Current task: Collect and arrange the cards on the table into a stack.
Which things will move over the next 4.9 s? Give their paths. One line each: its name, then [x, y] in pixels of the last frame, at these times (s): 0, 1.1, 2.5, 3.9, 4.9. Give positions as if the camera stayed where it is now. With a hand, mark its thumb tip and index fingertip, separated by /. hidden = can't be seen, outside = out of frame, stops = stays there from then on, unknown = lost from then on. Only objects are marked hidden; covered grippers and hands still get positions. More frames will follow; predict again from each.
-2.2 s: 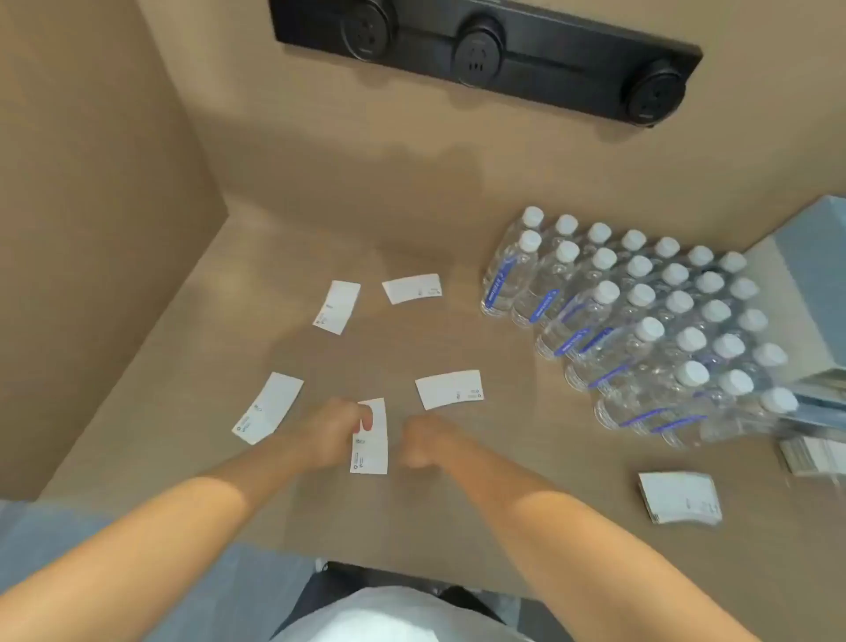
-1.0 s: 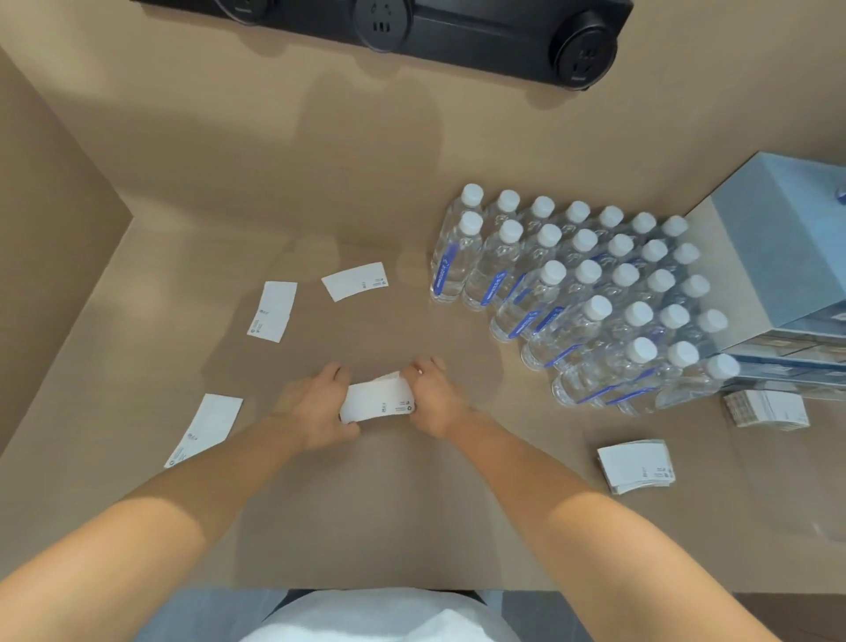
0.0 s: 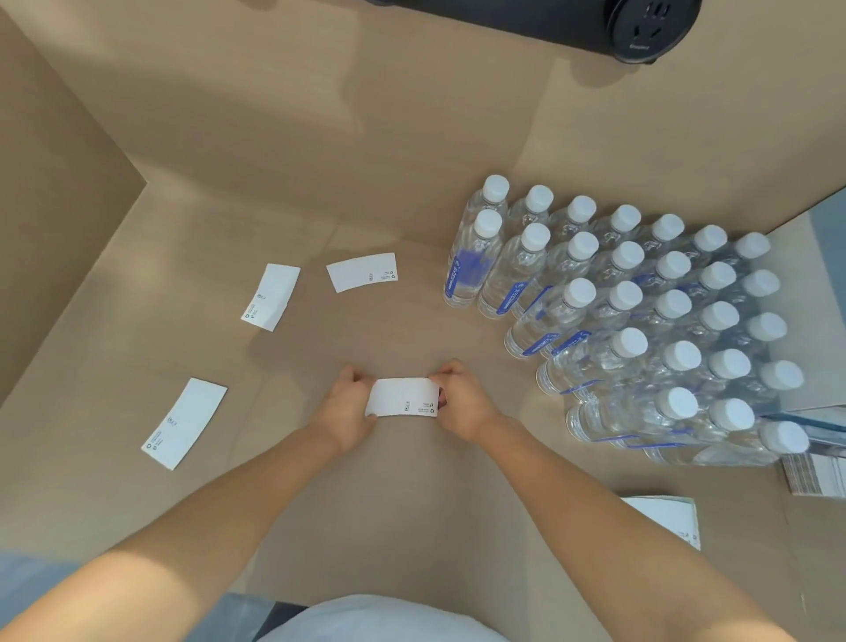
white card: [402, 397] [392, 425] [400, 422] [400, 422] hidden
white card: [185, 422] [185, 422] [187, 425] [288, 431] [398, 423]
left hand: [371, 410]/[375, 390] [352, 438]/[361, 413] [152, 470]/[167, 466] [250, 446]/[264, 415] [368, 438]/[374, 408]
right hand: [443, 401]/[430, 382] [427, 446]/[425, 425] [205, 450]/[184, 414] [305, 464]/[326, 431] [420, 444]/[427, 428]

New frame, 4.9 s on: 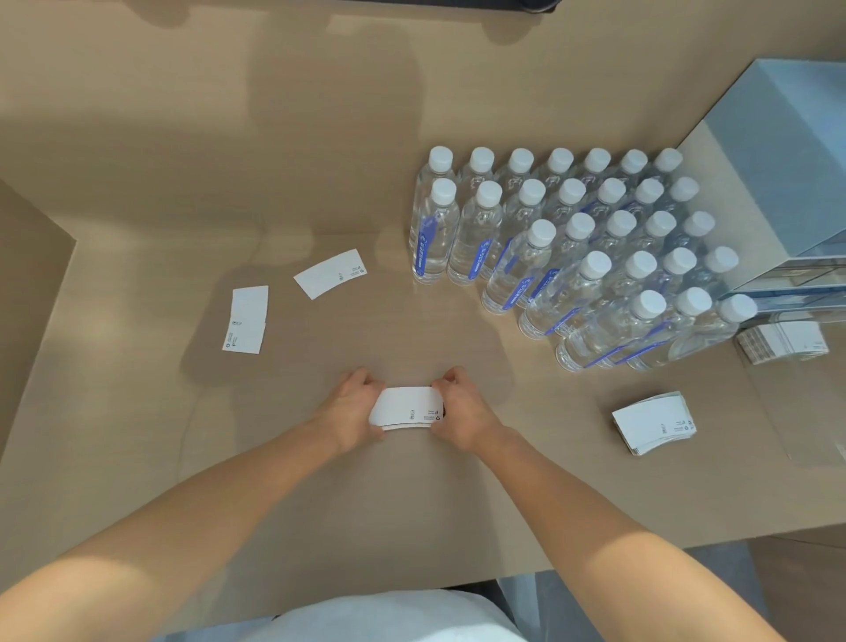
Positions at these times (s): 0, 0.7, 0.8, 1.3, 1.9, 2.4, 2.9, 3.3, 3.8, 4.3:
white card: [330, 273] [330, 273] [330, 273] [330, 273] [330, 273] [333, 267] [337, 275] [344, 342] [395, 398] [408, 406]
left hand: [385, 425]/[381, 397] [367, 422]/[372, 410] [368, 427]/[369, 408] [351, 415]/[362, 419] [320, 361]/[327, 350] [312, 290]/[310, 271] [309, 294]/[309, 273] [316, 359]/[321, 330] [371, 417]/[371, 378] [381, 418]/[385, 384]
right hand: [434, 416]/[436, 400] [439, 420]/[435, 407] [439, 410]/[439, 408] [440, 421]/[440, 416] [399, 360]/[403, 354] [370, 283]/[359, 273] [373, 277]/[359, 265] [371, 364]/[376, 337] [422, 421]/[430, 380] [434, 423]/[444, 388]

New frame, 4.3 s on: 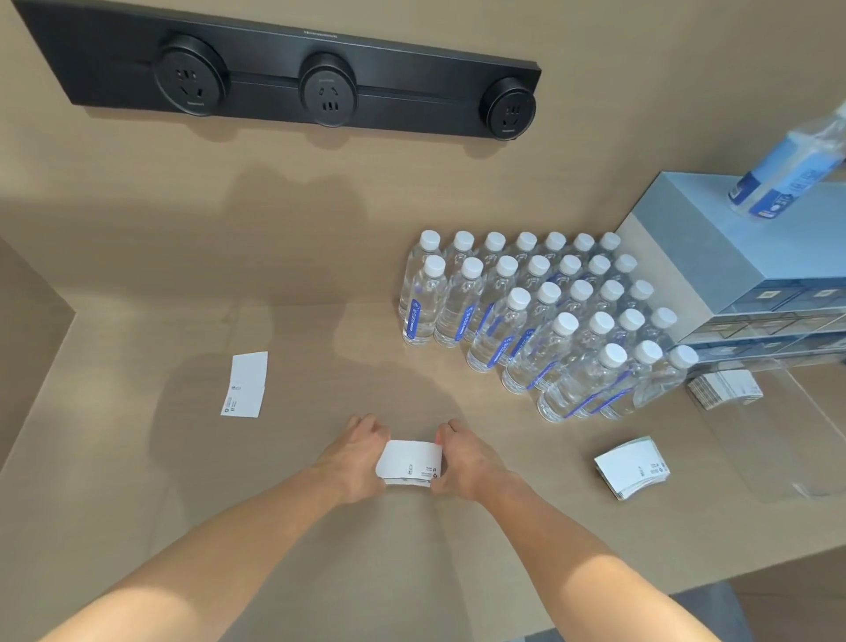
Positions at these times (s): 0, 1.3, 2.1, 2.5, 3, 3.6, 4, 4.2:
white card: [246, 384] [246, 384] [246, 384] [254, 388] [257, 402] [247, 443] [302, 472] [358, 447]
left hand: [381, 475]/[384, 441] [371, 481]/[369, 458] [232, 453]/[240, 424] [224, 372]/[234, 364] [227, 365]/[257, 361] [223, 464]/[204, 445] [300, 496]/[263, 480] [354, 474]/[326, 453]
right hand: [434, 477]/[441, 442] [429, 486]/[430, 456] [293, 427]/[306, 413] [231, 409]/[270, 400] [226, 420]/[267, 399] [263, 449]/[267, 419] [334, 478]/[328, 439] [388, 464]/[385, 420]

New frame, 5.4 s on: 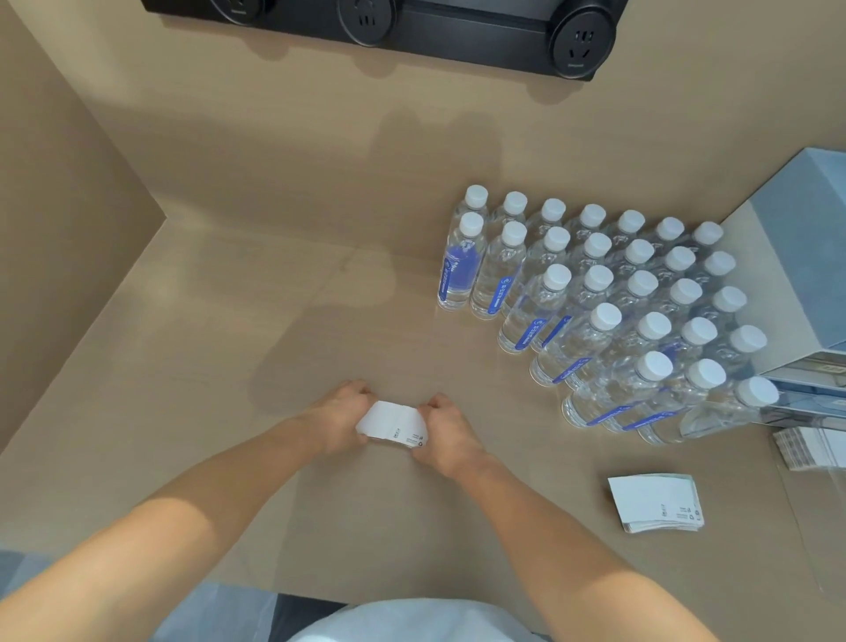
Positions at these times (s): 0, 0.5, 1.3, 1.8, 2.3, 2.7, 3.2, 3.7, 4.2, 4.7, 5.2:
white card: [393, 422] [395, 427] [394, 440] [413, 476] [434, 532] [542, 571] [680, 493] [667, 501] hidden hidden hidden
left hand: [366, 432]/[378, 406] [365, 378]/[344, 402] [366, 433]/[361, 433] [372, 473]/[370, 472] [391, 510]/[400, 524] [514, 538]/[512, 560] [660, 462]/[652, 484] [636, 447]/[605, 456] [637, 448]/[628, 479] [665, 460]/[630, 477] [637, 532]/[629, 489]
right hand: [418, 442]/[421, 424] [430, 407]/[445, 404] [442, 431]/[429, 427] [463, 465]/[454, 458] [491, 536]/[480, 535] [595, 585]/[586, 572] [726, 496]/[723, 490] [711, 477]/[706, 469] [694, 466]/[700, 483] [692, 468]/[703, 496] [691, 533]/[668, 488]

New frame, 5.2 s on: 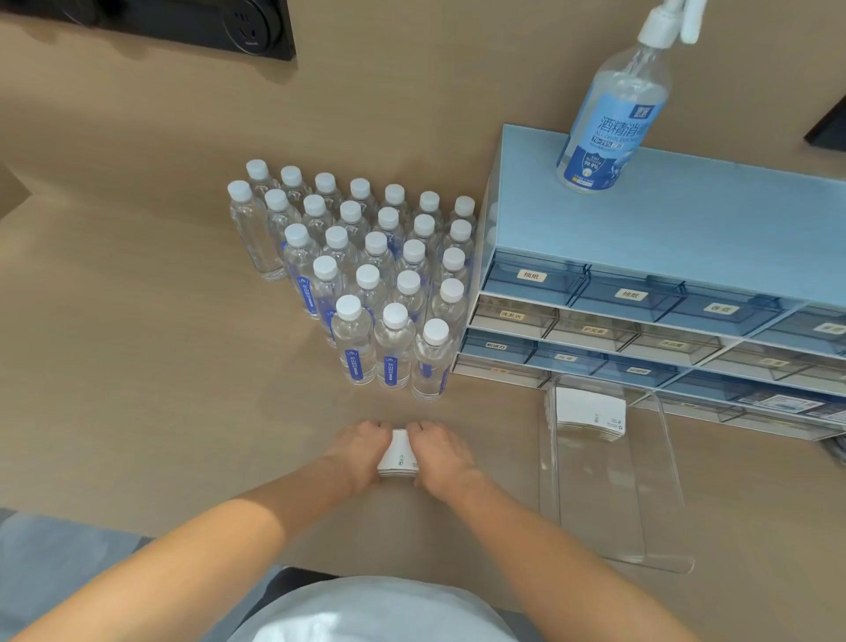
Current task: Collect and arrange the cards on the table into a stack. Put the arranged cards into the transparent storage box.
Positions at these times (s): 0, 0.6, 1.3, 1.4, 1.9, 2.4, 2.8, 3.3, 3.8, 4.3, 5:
stack of white cards: [398, 453] [399, 458] [394, 458] [394, 458] [392, 459] [439, 446] [554, 430] [636, 463] [644, 477] [635, 468] [613, 475]
left hand: [372, 473]/[380, 437] [378, 470]/[381, 441] [374, 413]/[333, 424] [347, 381]/[335, 438] [365, 404]/[377, 458] [416, 384]/[425, 438] [526, 368]/[525, 416] [607, 386]/[628, 435] [609, 412]/[622, 440] [607, 388]/[597, 409] [583, 469]/[595, 439]
right hand: [425, 476]/[416, 437] [423, 474]/[417, 447] [421, 433]/[468, 426] [449, 404]/[470, 435] [409, 422]/[403, 447] [468, 405]/[461, 425] [599, 394]/[574, 407] [667, 426]/[637, 440] [677, 424]/[644, 442] [663, 419]/[641, 428] [633, 485]/[615, 447]

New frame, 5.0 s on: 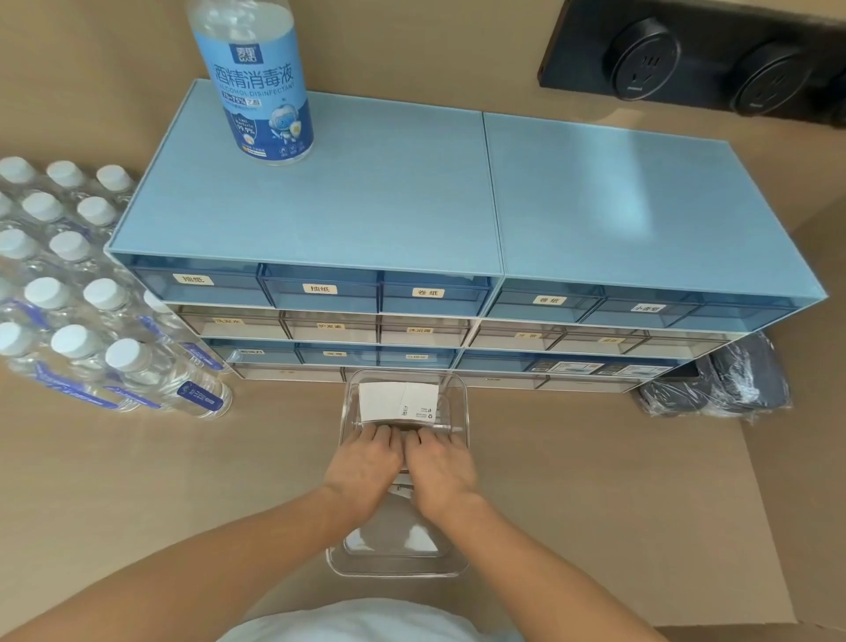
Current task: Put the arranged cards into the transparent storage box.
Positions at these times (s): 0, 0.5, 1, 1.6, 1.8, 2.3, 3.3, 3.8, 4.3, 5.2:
stack of white cards: [403, 470] [401, 485] [400, 489] [403, 495] [403, 495] [402, 484] stops
left hand: [371, 469]/[391, 433] [390, 498]/[392, 439] [372, 495]/[388, 447] [400, 427]/[372, 411] [399, 408]/[368, 415] [376, 420]/[368, 434] [367, 498]/[379, 454] [372, 497]/[379, 461] [366, 492]/[377, 462] [385, 516]/[384, 440]
right hand: [424, 477]/[411, 438] [415, 494]/[413, 443] [419, 496]/[407, 453] [421, 468]/[415, 442] [412, 434]/[416, 434] [411, 440]/[415, 441] [435, 491]/[416, 460] [435, 490]/[417, 459] [436, 494]/[417, 462] [429, 506]/[418, 446]

